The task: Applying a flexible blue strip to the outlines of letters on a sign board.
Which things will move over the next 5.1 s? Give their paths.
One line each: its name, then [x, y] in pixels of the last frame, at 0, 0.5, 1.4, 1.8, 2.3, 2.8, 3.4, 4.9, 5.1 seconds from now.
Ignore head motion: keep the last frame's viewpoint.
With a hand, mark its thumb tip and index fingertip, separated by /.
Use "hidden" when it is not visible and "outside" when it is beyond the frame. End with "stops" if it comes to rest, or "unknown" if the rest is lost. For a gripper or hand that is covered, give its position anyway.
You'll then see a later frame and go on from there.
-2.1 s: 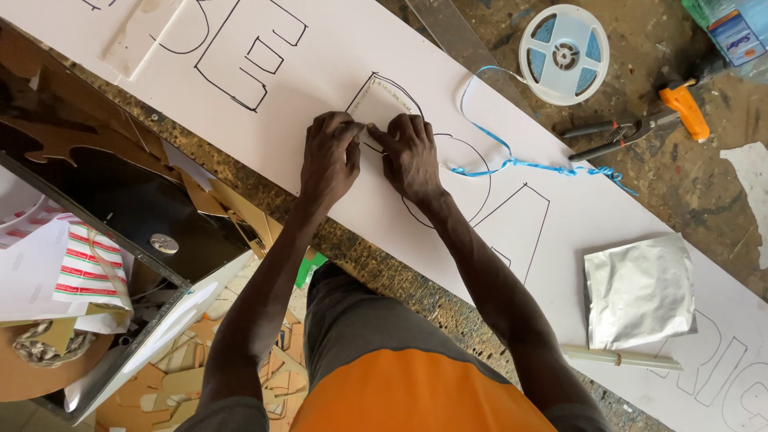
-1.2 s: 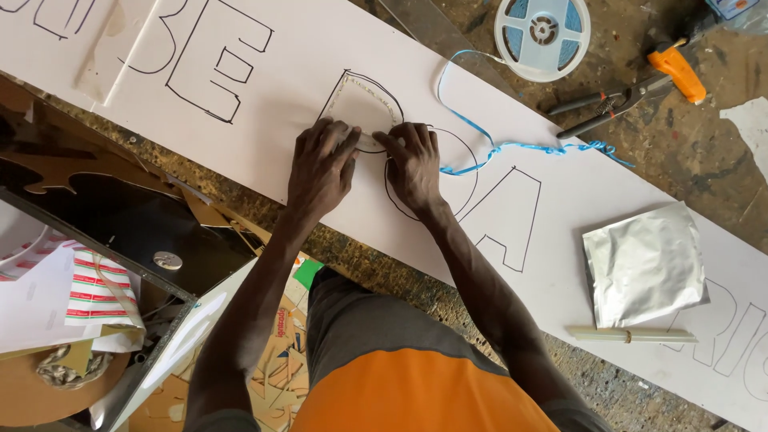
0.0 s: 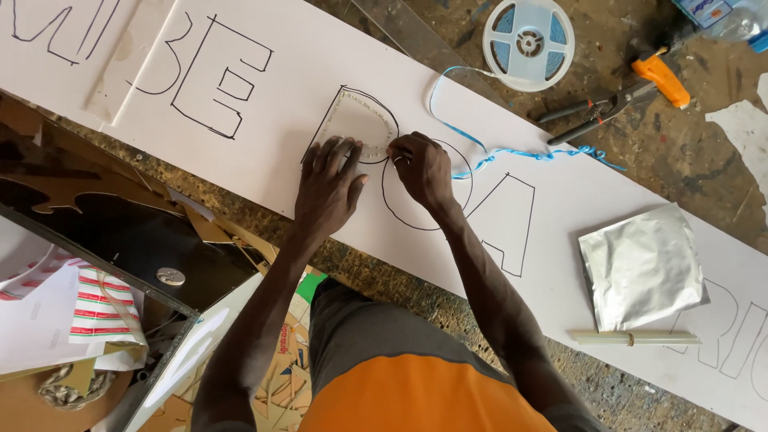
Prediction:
white LED strip with blue peel-off backing: [389, 130] [389, 129] [382, 147] [380, 147] [378, 150] [370, 168] stops
left hand: [366, 175]/[361, 144] [381, 178]/[367, 148] [311, 169]/[279, 151] [319, 167]/[295, 149] [316, 176]/[322, 172] [321, 202]/[314, 189] [317, 238]/[306, 224] [205, 170]/[198, 150] [150, 150]/[129, 136]
right hand: [401, 156]/[390, 150] [399, 152]/[392, 147] [392, 148]/[394, 150] [392, 148]/[395, 151] [397, 152]/[396, 153] [419, 220]/[419, 211] [428, 289]/[428, 279] [422, 280]/[429, 273] [403, 261]/[410, 254]

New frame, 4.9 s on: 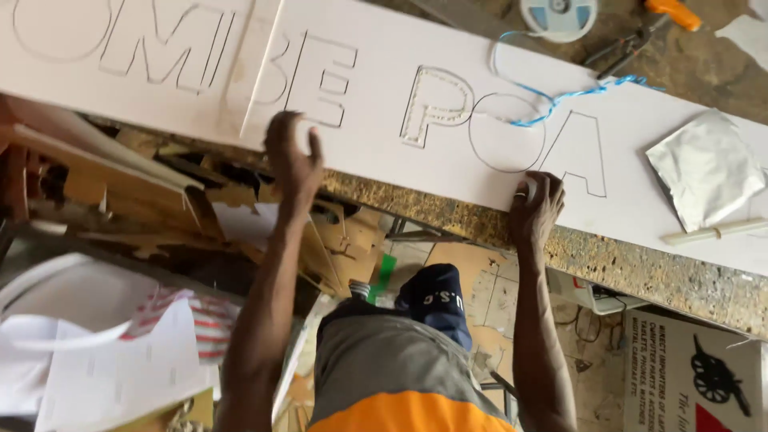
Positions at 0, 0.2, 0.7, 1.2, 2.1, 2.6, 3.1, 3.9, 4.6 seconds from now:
white LED strip with blue peel-off backing: [456, 116] [456, 116] [456, 116] [456, 116] [456, 116] [447, 84] [444, 84] [463, 90] [478, 72]
left hand: [313, 131]/[306, 112] [265, 124]/[250, 112] [257, 115]/[253, 109] [271, 107]/[272, 105] [273, 106]/[274, 102] [276, 103]/[276, 99] [270, 103]/[274, 101] [374, 98]/[376, 92] [470, 115]/[461, 77]
right hand: [521, 186]/[526, 177] [500, 173]/[504, 165] [502, 161]/[507, 153] [517, 160]/[521, 153] [433, 139]/[422, 125] [413, 141]/[406, 128] [413, 141]/[392, 114] [467, 122]/[464, 104] [485, 107]/[479, 95]

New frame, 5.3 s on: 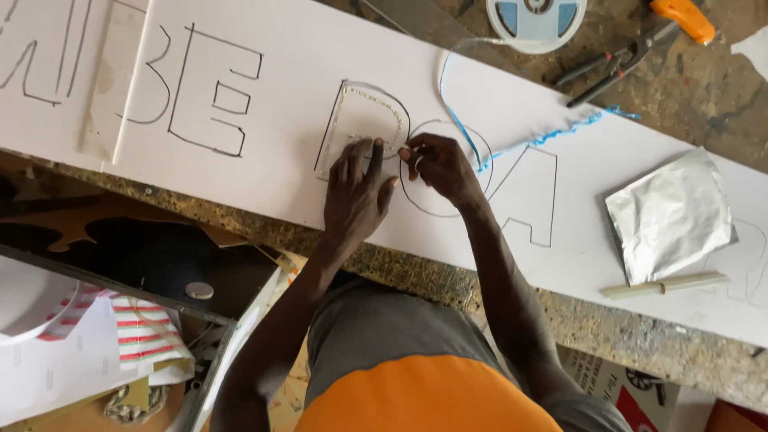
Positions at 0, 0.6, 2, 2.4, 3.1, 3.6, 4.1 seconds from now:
white LED strip with blue peel-off backing: [400, 144] [396, 151] [387, 153] [376, 157] [379, 154] [366, 188] [353, 161]
left hand: [397, 177]/[382, 139] [393, 181]/[379, 148] [318, 171]/[294, 147] [331, 168]/[325, 145] [348, 196]/[355, 197] [335, 203]/[360, 181] [316, 160]/[321, 145]
right hand: [416, 162]/[400, 148] [414, 174]/[397, 156] [398, 161]/[394, 168] [392, 166]/[380, 168] [428, 199]/[422, 206] [368, 166]/[367, 147] [369, 153]/[368, 150]

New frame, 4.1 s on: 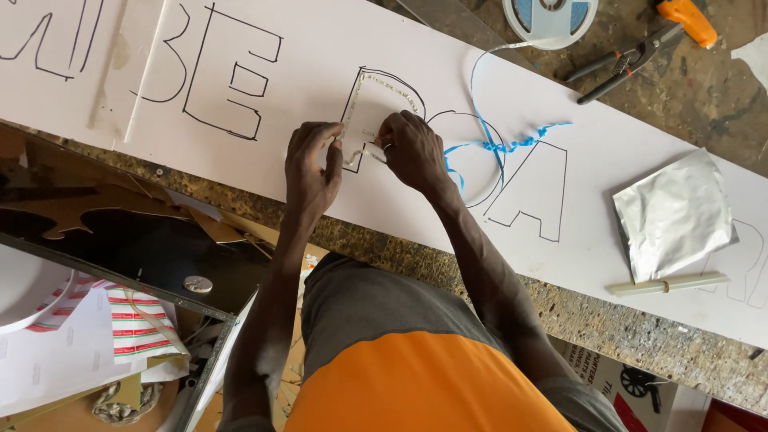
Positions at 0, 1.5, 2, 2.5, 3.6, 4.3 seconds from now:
white LED strip with blue peel-off backing: [372, 146] [406, 117] [452, 88] hidden [503, 153] [501, 150]
left hand: [336, 142]/[343, 127] [328, 143]/[327, 144] [313, 103]/[313, 97] [409, 189]/[441, 166] [359, 128]/[354, 116] [363, 131]/[353, 116]
right hand: [385, 142]/[384, 139] [464, 133]/[455, 115] [651, 93]/[662, 59] unknown

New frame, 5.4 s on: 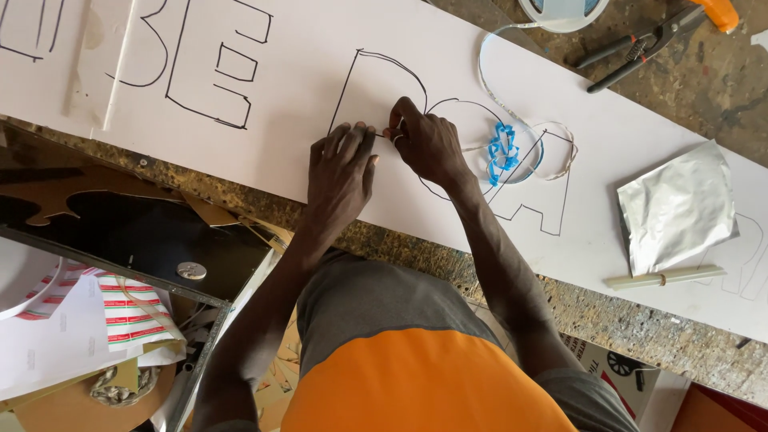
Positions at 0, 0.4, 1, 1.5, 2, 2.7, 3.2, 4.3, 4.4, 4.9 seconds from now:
white LED strip with blue peel-off backing: [504, 150] [515, 150] [513, 148] [515, 146] [520, 143] [521, 138] [532, 133] [529, 121] stops
left hand: [374, 156]/[375, 132] [387, 169]/[377, 130] [402, 175]/[394, 135] [406, 173]/[398, 132] [417, 174]/[408, 130] [424, 174]/[411, 122] [419, 164]/[418, 122] [427, 146]/[427, 100] [427, 142]/[426, 100] [402, 137]/[426, 106]
right hand: [396, 135]/[394, 126] [410, 135]/[412, 133] [413, 133]/[415, 130] [421, 131]/[420, 127] [426, 128]/[424, 123] [435, 112]/[423, 113] [454, 101]/[428, 101] [443, 96]/[426, 100] [445, 96]/[426, 100] [439, 92]/[426, 95]

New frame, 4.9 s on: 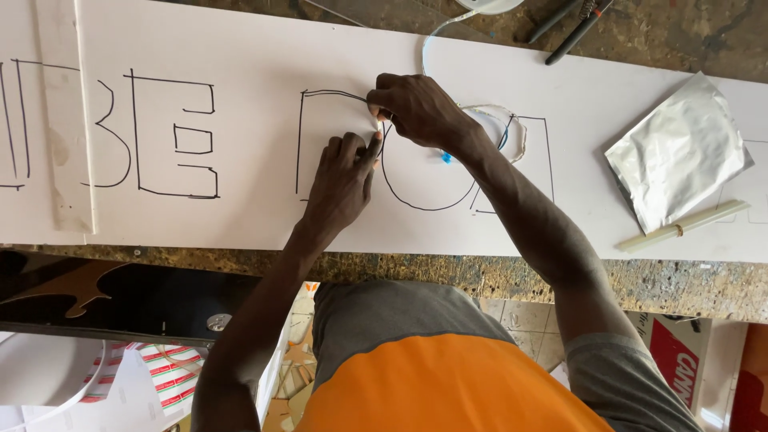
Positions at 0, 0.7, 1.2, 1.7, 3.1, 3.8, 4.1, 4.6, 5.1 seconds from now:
white LED strip with blue peel-off backing: [490, 115] [456, 137] [416, 23] [416, 33] [382, 68] stops
left hand: [369, 163]/[381, 130] [378, 130]/[375, 127] [387, 70]/[390, 79] [355, 71]/[350, 81] [314, 88]/[306, 85] [320, 72]/[310, 76] [316, 82]/[308, 85] stops
right hand: [393, 108]/[381, 116] [405, 101]/[378, 97] [455, 50]/[449, 14] [400, 142]/[376, 112] [394, 146]/[356, 103] [392, 157]/[366, 115] [388, 158]/[361, 109] [382, 152]/[353, 103] [371, 144]/[339, 98]

